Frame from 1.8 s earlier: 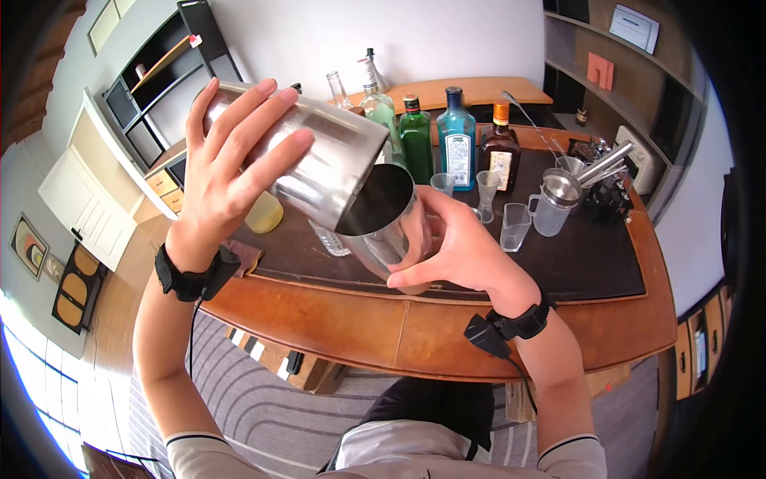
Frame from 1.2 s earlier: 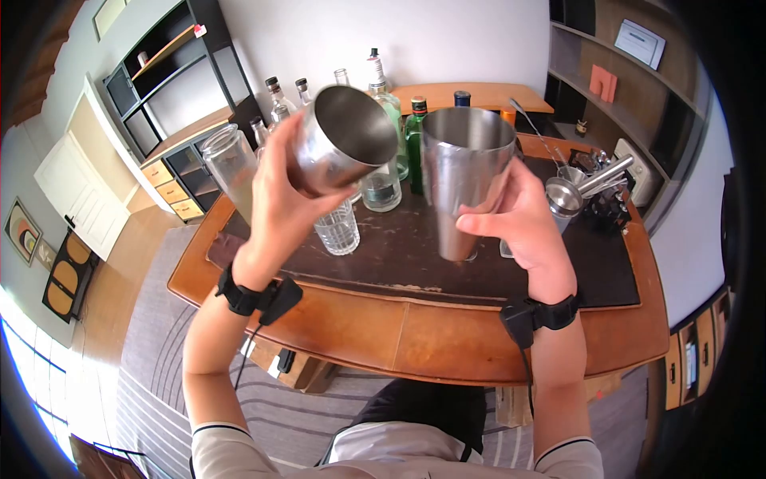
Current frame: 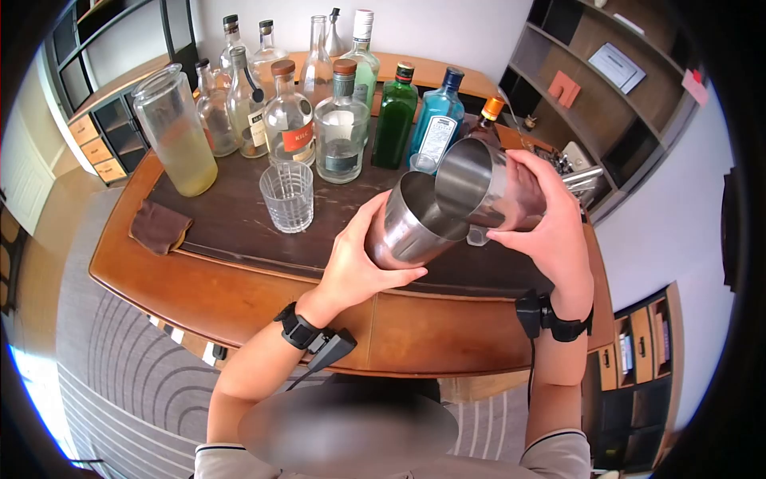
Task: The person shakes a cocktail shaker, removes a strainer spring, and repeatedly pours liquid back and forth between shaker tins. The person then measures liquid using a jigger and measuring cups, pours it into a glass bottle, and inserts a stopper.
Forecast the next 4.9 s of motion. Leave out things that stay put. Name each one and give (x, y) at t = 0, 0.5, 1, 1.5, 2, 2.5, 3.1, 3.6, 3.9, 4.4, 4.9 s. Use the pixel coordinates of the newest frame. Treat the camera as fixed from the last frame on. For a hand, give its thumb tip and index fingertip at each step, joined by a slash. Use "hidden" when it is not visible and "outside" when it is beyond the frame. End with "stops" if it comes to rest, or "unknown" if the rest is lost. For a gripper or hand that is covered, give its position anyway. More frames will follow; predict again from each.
steel shaker tin: (414, 224) (413, 227) (414, 228) (407, 223) (412, 222) (411, 221) (371, 190) (364, 172) (368, 182) (384, 185) (447, 179)
steel shaker tin: (488, 187) (483, 193) (483, 183) (473, 183) (499, 168) (493, 175) (503, 213) (443, 244) (436, 248) (435, 256) (435, 268)
left hand: (421, 273)/(393, 191) (420, 274)/(391, 193) (422, 276)/(391, 194) (418, 271)/(389, 189) (416, 274)/(382, 189) (416, 274)/(384, 197) (392, 250)/(350, 169) (354, 221)/(335, 130) (326, 217)/(355, 136) (340, 209)/(411, 148) (407, 174)/(481, 168)
right hand: (497, 233)/(513, 154) (509, 229)/(498, 157) (525, 211)/(473, 145) (497, 185)/(438, 148) (522, 175)/(468, 137) (523, 197)/(465, 143) (504, 271)/(518, 178) (448, 289)/(452, 212) (441, 294)/(445, 222) (437, 297)/(445, 224) (441, 301)/(445, 225)

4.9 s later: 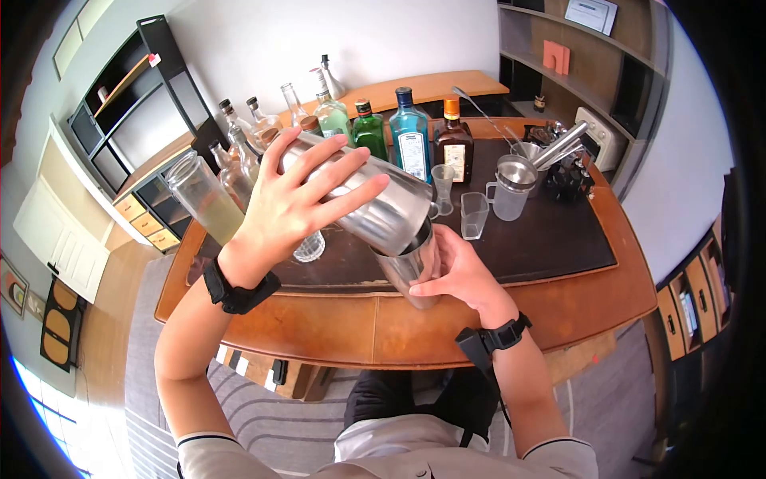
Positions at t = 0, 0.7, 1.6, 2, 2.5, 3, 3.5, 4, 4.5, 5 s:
steel shaker tin: (357, 192) (383, 180) (366, 191) (329, 179) (343, 210) (388, 238) stops
steel shaker tin: (410, 266) (411, 265) (413, 262) (412, 255) (433, 247) (484, 187) (442, 192) (430, 181) (408, 167) (395, 172)
left hand: (330, 197)/(377, 175) (356, 178)/(408, 174) (336, 186)/(382, 176) (297, 181)/(328, 151) (371, 251)/(320, 201) (397, 278)/(358, 221) (402, 288)/(368, 225) stops
right hand: (413, 292)/(419, 227) (417, 293)/(417, 229) (419, 297)/(417, 229) (420, 299)/(419, 230) (433, 290)/(437, 221) (480, 239)/(502, 155) (467, 232)/(449, 158) (467, 214)/(425, 145) (460, 177)/(388, 133) (452, 174)/(364, 154)

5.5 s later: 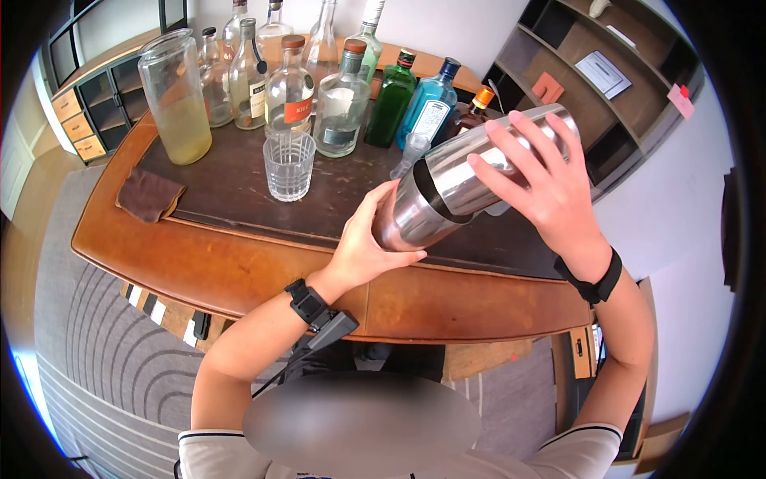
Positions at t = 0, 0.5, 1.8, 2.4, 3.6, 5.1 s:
steel shaker tin: (415, 213) (418, 206) (390, 182) (414, 169) (511, 164) (508, 155)
steel shaker tin: (496, 162) (510, 154) (464, 230) (459, 232) (461, 243) (461, 234)
left hand: (420, 256)/(396, 178) (419, 255)/(392, 179) (400, 229)/(361, 160) (366, 200)/(410, 130) (486, 141)/(533, 161) (479, 130)/(538, 140)
right hand: (511, 170)/(479, 153) (526, 163)/(498, 141) (448, 264)/(477, 215) (447, 267)/(475, 217) (448, 272)/(476, 218) (450, 274)/(475, 218)

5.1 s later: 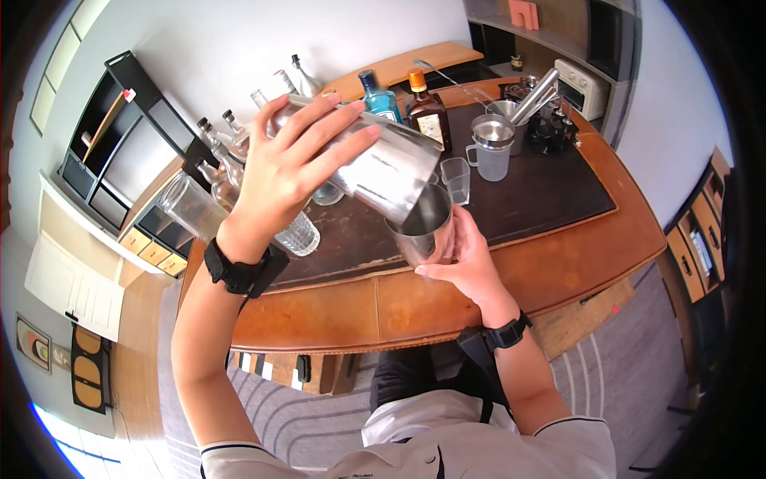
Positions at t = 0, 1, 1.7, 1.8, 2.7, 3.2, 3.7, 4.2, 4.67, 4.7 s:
steel shaker tin: (359, 156) (337, 191) (373, 218) (376, 221) (372, 226) (369, 228) (361, 228) (365, 228) stops
steel shaker tin: (423, 228) (428, 227) (445, 153) (428, 151) (386, 180) (338, 168) (368, 178) (354, 144) (371, 170) (369, 167)
left hand: (329, 154)/(367, 125) (361, 227)/(322, 185) (386, 258)/(347, 204) (389, 262)/(350, 207) (390, 265)/(350, 209) (388, 264)/(347, 210) (382, 262)/(340, 209) unknown
right hand: (418, 270)/(439, 203) (420, 267)/(445, 203) (443, 202)/(464, 121) (436, 199)/(444, 117) (429, 193)/(363, 153) (367, 159)/(312, 166) (419, 184)/(332, 166) (400, 131)/(323, 130) (407, 161)/(342, 165) (403, 155)/(342, 163)

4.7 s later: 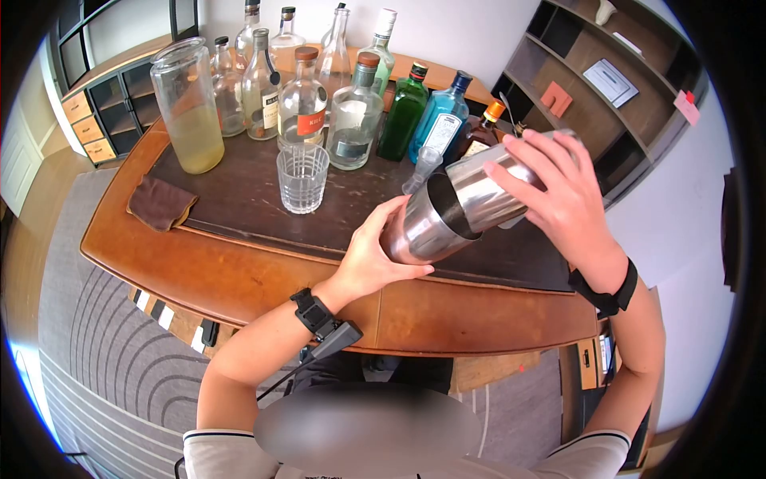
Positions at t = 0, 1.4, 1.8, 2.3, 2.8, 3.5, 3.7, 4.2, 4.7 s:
steel shaker tin: (424, 226) (406, 195) (414, 189) (430, 183) (441, 182) (486, 183) (512, 189) (539, 211) (509, 181)
steel shaker tin: (505, 182) (508, 237) (467, 255) (462, 253) (461, 253) (464, 258) (464, 264) (459, 274) (466, 260)
left hand: (428, 270)/(407, 196) (412, 245)/(377, 173) (399, 233)/(386, 149) (385, 211)/(432, 139) (384, 189)/(462, 144) (445, 166)/(516, 163) (485, 174)/(536, 184) (518, 203)/(561, 221) (476, 155)/(534, 170)
right hand: (531, 190)/(495, 164) (493, 271)/(521, 218) (453, 293)/(478, 236) stops

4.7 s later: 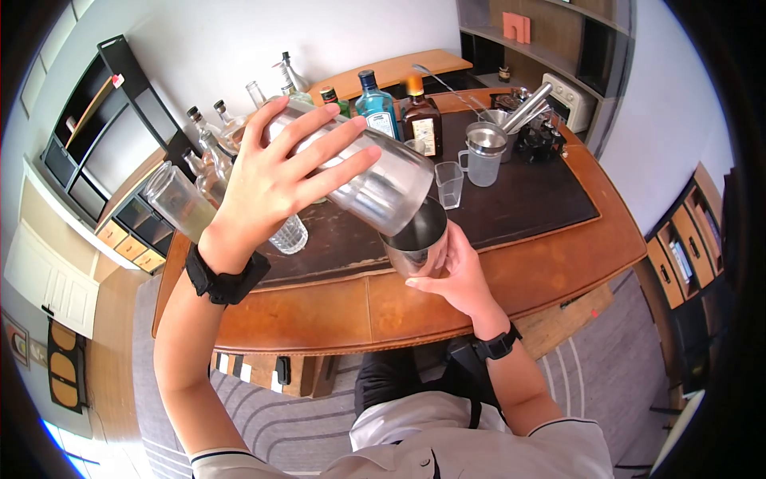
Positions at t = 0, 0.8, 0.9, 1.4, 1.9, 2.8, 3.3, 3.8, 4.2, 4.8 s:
steel shaker tin: (354, 168) (362, 169) (371, 174) (328, 169) (332, 193) (368, 225) (367, 224) (367, 224) (365, 227) (365, 233)
steel shaker tin: (416, 241) (416, 238) (416, 238) (416, 237) (425, 236) (429, 171) (414, 170) (388, 161) (349, 141) (377, 171)
left hand: (315, 166)/(367, 145) (316, 168)/(366, 134) (326, 175)/(381, 143) (293, 173)/(327, 142) (353, 231)/(306, 185) (381, 264)/(343, 208) stops

